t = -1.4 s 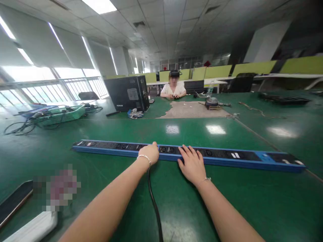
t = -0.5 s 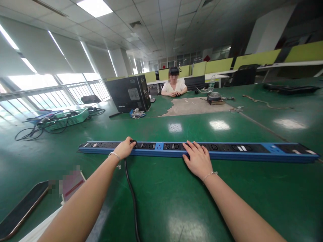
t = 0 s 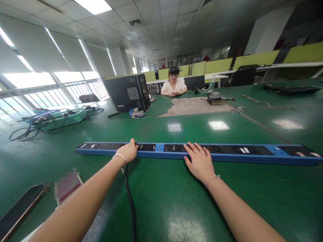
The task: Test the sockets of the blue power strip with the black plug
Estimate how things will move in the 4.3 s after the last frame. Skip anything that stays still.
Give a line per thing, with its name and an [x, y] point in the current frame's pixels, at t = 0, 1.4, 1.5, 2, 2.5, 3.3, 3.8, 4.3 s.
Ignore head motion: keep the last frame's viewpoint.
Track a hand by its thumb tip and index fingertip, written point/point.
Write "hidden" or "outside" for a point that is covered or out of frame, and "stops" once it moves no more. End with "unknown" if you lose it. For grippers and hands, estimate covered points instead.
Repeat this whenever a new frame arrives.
black plug with cord: [135, 145] [133, 145] [130, 141] [156, 145] [157, 147] [159, 147] [157, 148] [156, 147]
left hand: [136, 145]/[134, 145] [135, 144]/[132, 145] [130, 139]/[126, 141] [155, 143]/[154, 148] [160, 146]/[157, 154] [155, 135]/[153, 147] [154, 152]/[156, 143] [154, 151]/[156, 143]
right hand: [187, 155]/[184, 145] [186, 155]/[184, 146] [186, 155]/[184, 146] [186, 155]/[184, 146] [186, 155]/[184, 146] [186, 155]/[184, 147] [157, 145]/[159, 146] [158, 145]/[157, 145]

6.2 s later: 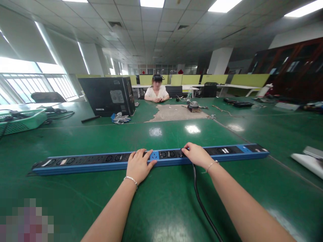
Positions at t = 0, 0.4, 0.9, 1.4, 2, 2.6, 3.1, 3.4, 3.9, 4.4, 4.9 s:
black plug with cord: [186, 150] [182, 151] [181, 152] [180, 151] [182, 151] [213, 137] [218, 148] [216, 149] [214, 149] [215, 148] [241, 131]
left hand: [155, 160]/[152, 151] [155, 160]/[152, 150] [154, 160]/[152, 150] [163, 162]/[162, 151] stops
right hand: [183, 149]/[184, 151] [181, 147]/[183, 150] [180, 149]/[181, 149] [179, 150]/[180, 150] [180, 150]/[182, 150] [214, 134]/[213, 135] [216, 146]/[216, 147] [214, 146]/[215, 148] [212, 148]/[213, 149] [213, 148]/[214, 148] [242, 130]/[240, 131]

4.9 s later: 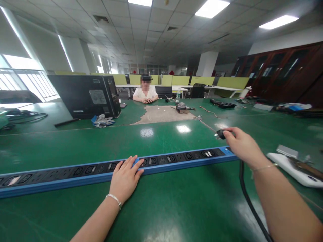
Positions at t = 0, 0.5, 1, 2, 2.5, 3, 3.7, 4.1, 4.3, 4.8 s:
black plug with cord: [222, 134] [224, 150] [222, 149] [220, 150] hidden hidden [228, 149] stops
right hand: [223, 134]/[221, 134] [222, 147]/[223, 151] [219, 147]/[221, 151] [217, 147]/[221, 151] unknown

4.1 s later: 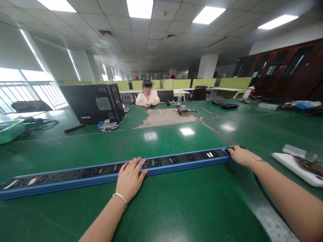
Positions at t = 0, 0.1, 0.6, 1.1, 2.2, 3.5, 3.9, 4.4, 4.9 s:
black plug with cord: [230, 150] [229, 150] [230, 150] [235, 149] [223, 149] [224, 151] [224, 152] [225, 152] [233, 140]
right hand: [228, 148]/[231, 152] [228, 148]/[230, 152] [227, 148]/[231, 153] [235, 145]/[237, 152] [222, 148]/[223, 152] [220, 150]/[223, 155] [222, 150]/[225, 156] [222, 150]/[227, 156] [234, 140]/[235, 150]

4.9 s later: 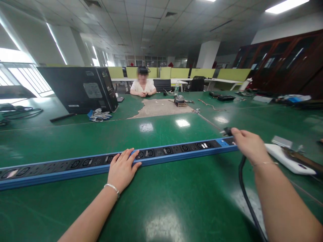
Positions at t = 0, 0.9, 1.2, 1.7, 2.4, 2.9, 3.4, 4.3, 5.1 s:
black plug with cord: [228, 132] [195, 146] [195, 146] [195, 147] [169, 149] [161, 149] [160, 149] [161, 150] [161, 153]
right hand: [229, 132]/[229, 141] [193, 145]/[197, 149] [193, 145]/[196, 149] [193, 146]/[197, 151] [170, 145]/[173, 157] [159, 146]/[164, 151] [159, 153]/[162, 156] [158, 145]/[165, 157] [176, 151]/[172, 146]

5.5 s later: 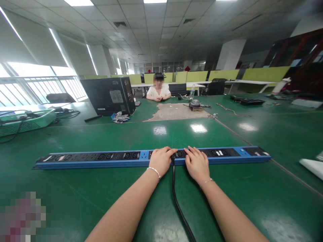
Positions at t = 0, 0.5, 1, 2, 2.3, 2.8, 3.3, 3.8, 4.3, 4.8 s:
black plug with cord: [173, 155] [174, 155] [175, 155] [154, 140] [138, 153] [144, 154] [144, 155] [144, 156] [144, 155] [118, 145]
left hand: [171, 156]/[177, 151] [175, 156]/[174, 153] [175, 157]/[175, 154] [159, 142]/[160, 138] [142, 155]/[143, 149] [148, 156]/[149, 151] [148, 155]/[149, 151] [148, 155]/[148, 152] [148, 155]/[147, 153] [125, 142]/[125, 139]

